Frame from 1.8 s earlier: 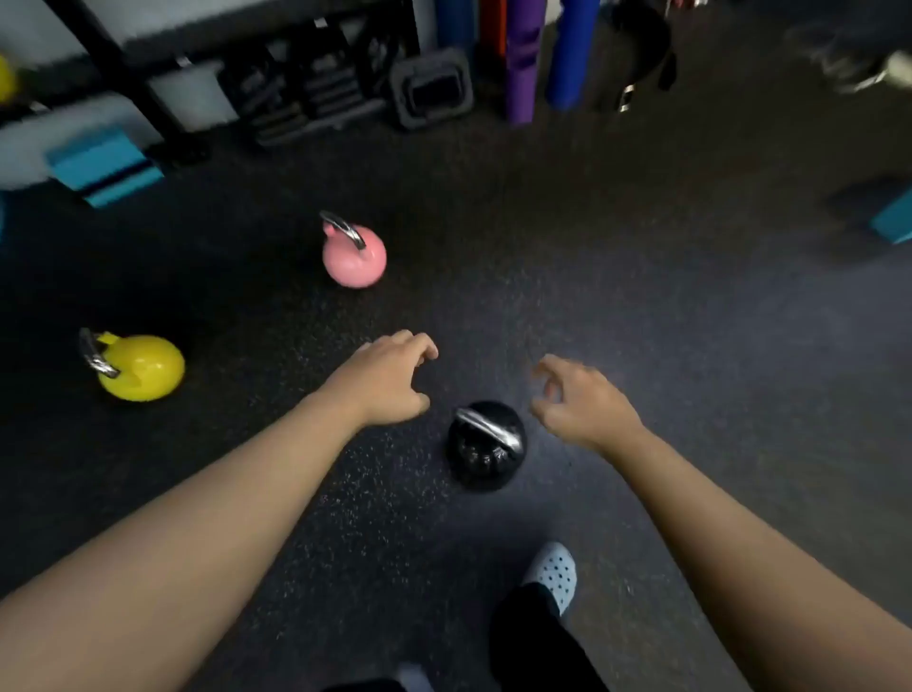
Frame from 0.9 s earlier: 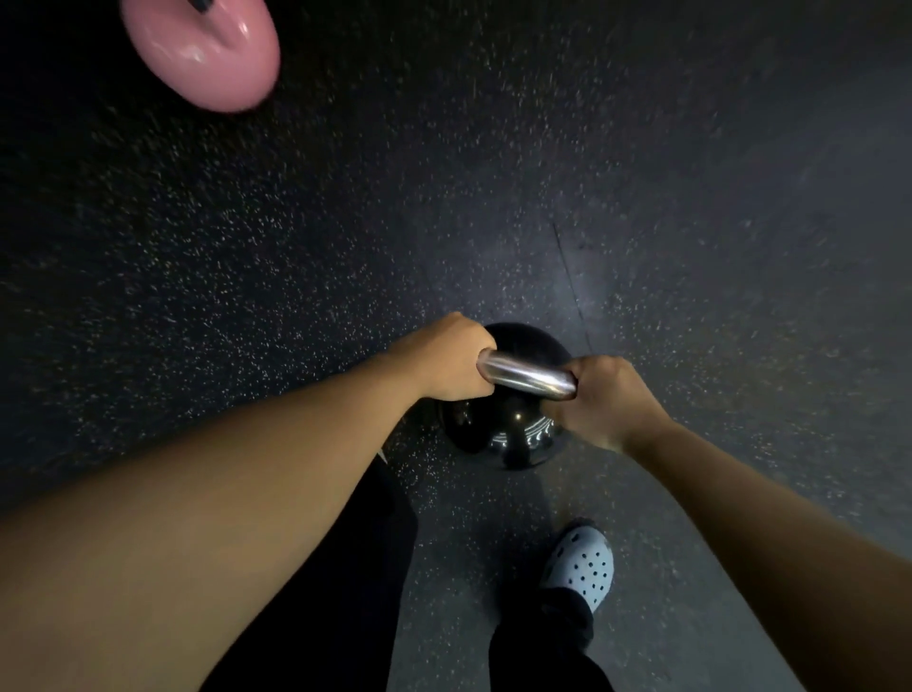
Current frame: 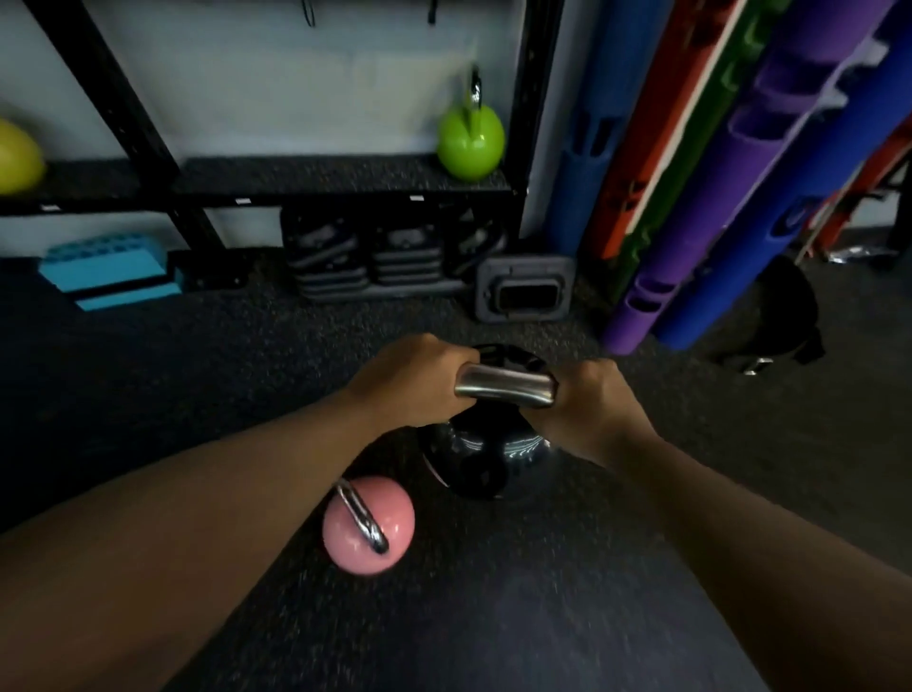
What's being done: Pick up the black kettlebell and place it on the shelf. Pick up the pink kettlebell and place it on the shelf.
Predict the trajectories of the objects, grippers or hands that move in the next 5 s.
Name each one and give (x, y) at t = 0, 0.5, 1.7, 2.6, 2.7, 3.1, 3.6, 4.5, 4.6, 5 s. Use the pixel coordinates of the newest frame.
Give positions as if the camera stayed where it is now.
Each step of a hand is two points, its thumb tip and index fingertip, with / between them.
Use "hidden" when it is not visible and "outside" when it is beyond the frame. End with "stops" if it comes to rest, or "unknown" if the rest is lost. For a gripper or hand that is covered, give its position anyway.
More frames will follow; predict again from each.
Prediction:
black kettlebell: (492, 425) (375, 239) (379, 135) stops
pink kettlebell: (368, 524) (368, 524) (368, 524) (368, 524) (368, 524) (368, 524) (368, 524) (363, 506) (354, 489) (309, 369)
left hand: (468, 389)/(462, 388) (342, 192)/(334, 180) (354, 91)/(356, 84) (343, 109)/(344, 73) (334, 117)/(335, 88) (267, 218)/(272, 205) (259, 426)/(264, 407) (350, 498)/(347, 504) (331, 479)/(328, 482) (277, 350)/(278, 345)
right hand: (530, 398)/(535, 399) (380, 179)/(391, 183) (387, 90)/(387, 89) (367, 89)/(361, 66) (360, 98)/(354, 77) (302, 195)/(290, 182) (307, 397)/(294, 384) (346, 469)/(345, 466) (345, 452)/(342, 443) (304, 334)/(305, 334)

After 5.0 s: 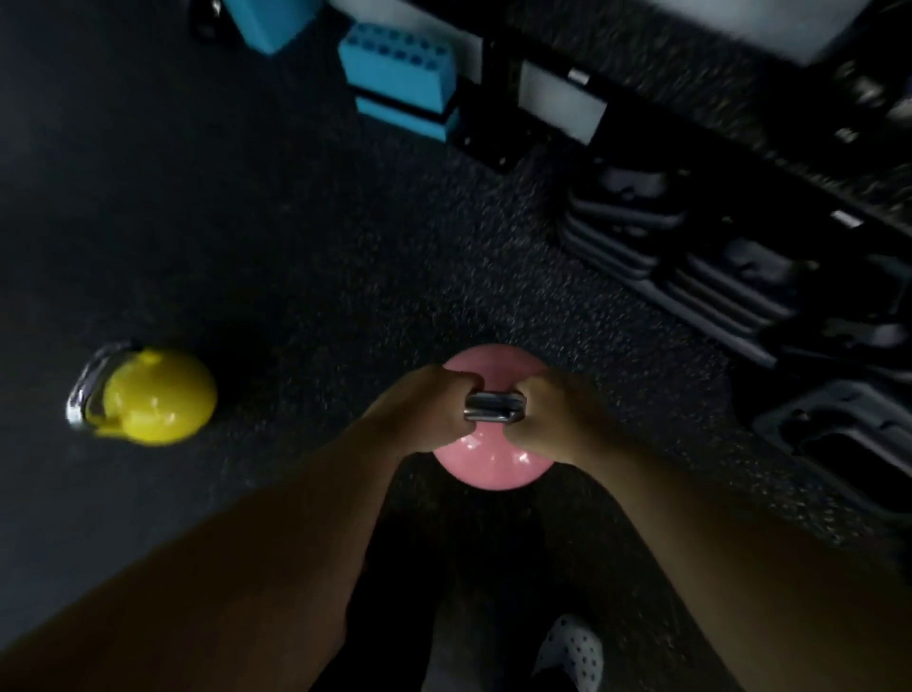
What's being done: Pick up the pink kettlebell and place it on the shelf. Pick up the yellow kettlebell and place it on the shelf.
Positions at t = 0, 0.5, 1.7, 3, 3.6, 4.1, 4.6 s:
pink kettlebell: (494, 417) (581, 200) (651, 17) outside stops
left hand: (468, 420)/(474, 409) (566, 109)/(579, 83) outside outside (118, 193)/(107, 168) (60, 385)/(48, 377) (81, 380)/(99, 399)
right hand: (517, 423)/(518, 424) (621, 118)/(622, 117) outside outside (132, 131)/(123, 121) (63, 338)/(62, 336) (95, 362)/(122, 361)

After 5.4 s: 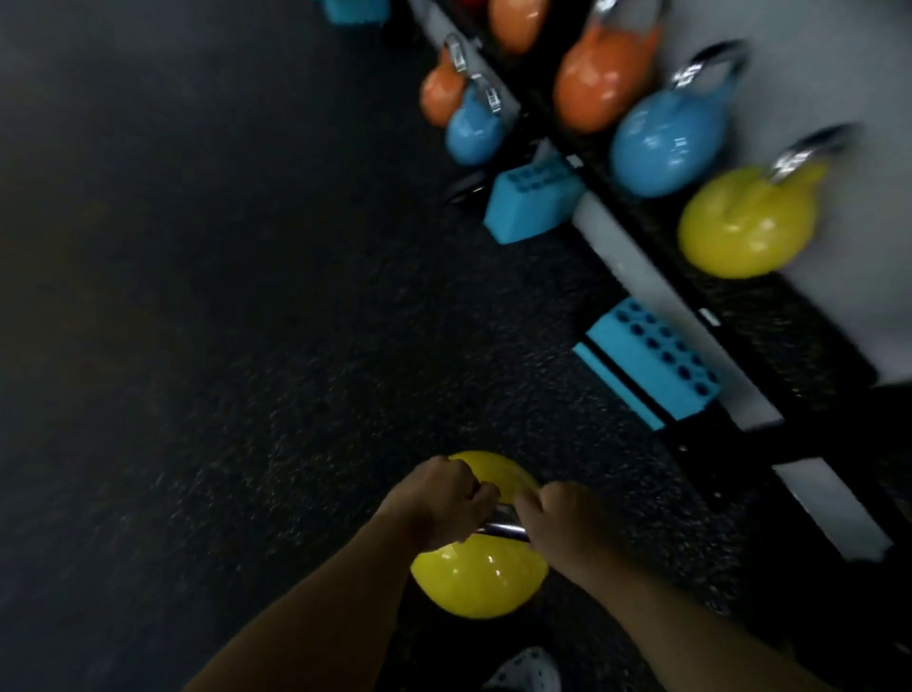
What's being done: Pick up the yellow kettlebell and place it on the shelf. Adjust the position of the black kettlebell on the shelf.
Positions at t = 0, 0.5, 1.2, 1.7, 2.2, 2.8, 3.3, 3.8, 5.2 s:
yellow kettlebell: (480, 538) (696, 408) (837, 314) (832, 314) (852, 304) (880, 325) stops
left hand: (491, 484)/(467, 527) (757, 333)/(727, 344) (896, 248)/outside (906, 239)/outside outside outside outside outside outside
right hand: (519, 491)/(542, 532) (787, 390)/(810, 388) outside outside outside outside outside outside outside

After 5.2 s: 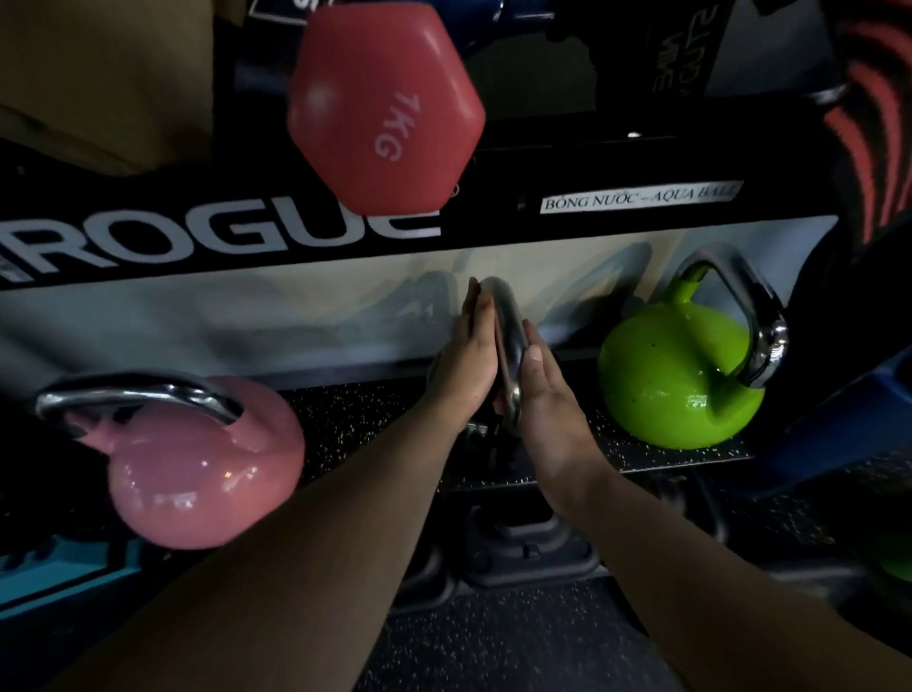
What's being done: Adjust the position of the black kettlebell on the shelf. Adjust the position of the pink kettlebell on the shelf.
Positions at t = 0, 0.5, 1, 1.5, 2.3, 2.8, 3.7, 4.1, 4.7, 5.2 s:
black kettlebell: (499, 399) (501, 400) (501, 405) (502, 406) (472, 392) stops
pink kettlebell: (200, 459) (200, 459) (200, 459) (200, 459) (213, 459) (218, 459) (213, 442) (218, 438) (218, 438) (210, 434)
left hand: (491, 290)/(482, 274) (489, 294)/(489, 293) (486, 293)/(484, 283) (490, 296)/(484, 283) (68, 381)/(71, 359) (76, 356)/(95, 355) (98, 325)/(141, 312) (104, 322)/(152, 313) (89, 327)/(148, 311) (66, 357)/(105, 336)
right hand: (531, 346)/(521, 317) (533, 347)/(518, 322) (531, 347)/(515, 326) (532, 345)/(519, 325) (103, 378)/(163, 347) (91, 391)/(150, 386) (101, 369)/(118, 343) (97, 372)/(126, 344) (103, 374)/(124, 342) (86, 376)/(124, 347)

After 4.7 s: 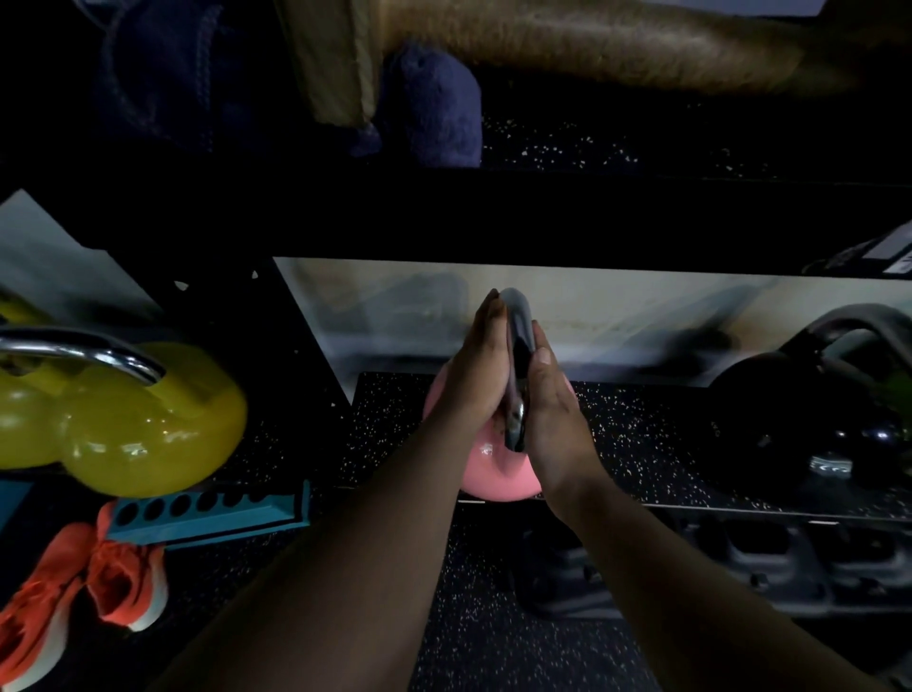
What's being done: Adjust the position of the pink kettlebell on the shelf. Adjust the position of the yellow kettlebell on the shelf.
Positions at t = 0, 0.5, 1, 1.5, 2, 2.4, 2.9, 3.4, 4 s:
yellow kettlebell: (150, 415) (150, 415) (150, 415) (149, 418) (169, 417) (186, 405) (199, 405) stops
left hand: (498, 301)/(501, 290) (497, 328)/(489, 310) (332, 400)/(332, 397) outside (28, 303)/(32, 286) (76, 289)/(114, 287) (96, 281)/(137, 269) (86, 282)/(140, 271) (82, 283)/(139, 274)
right hand: (545, 351)/(533, 320) (537, 351)/(533, 325) (417, 413)/(421, 342) (47, 389)/(76, 345) (36, 339)/(88, 352) (62, 335)/(85, 311) (78, 332)/(104, 305) (74, 335)/(101, 304) (87, 335)/(110, 306)

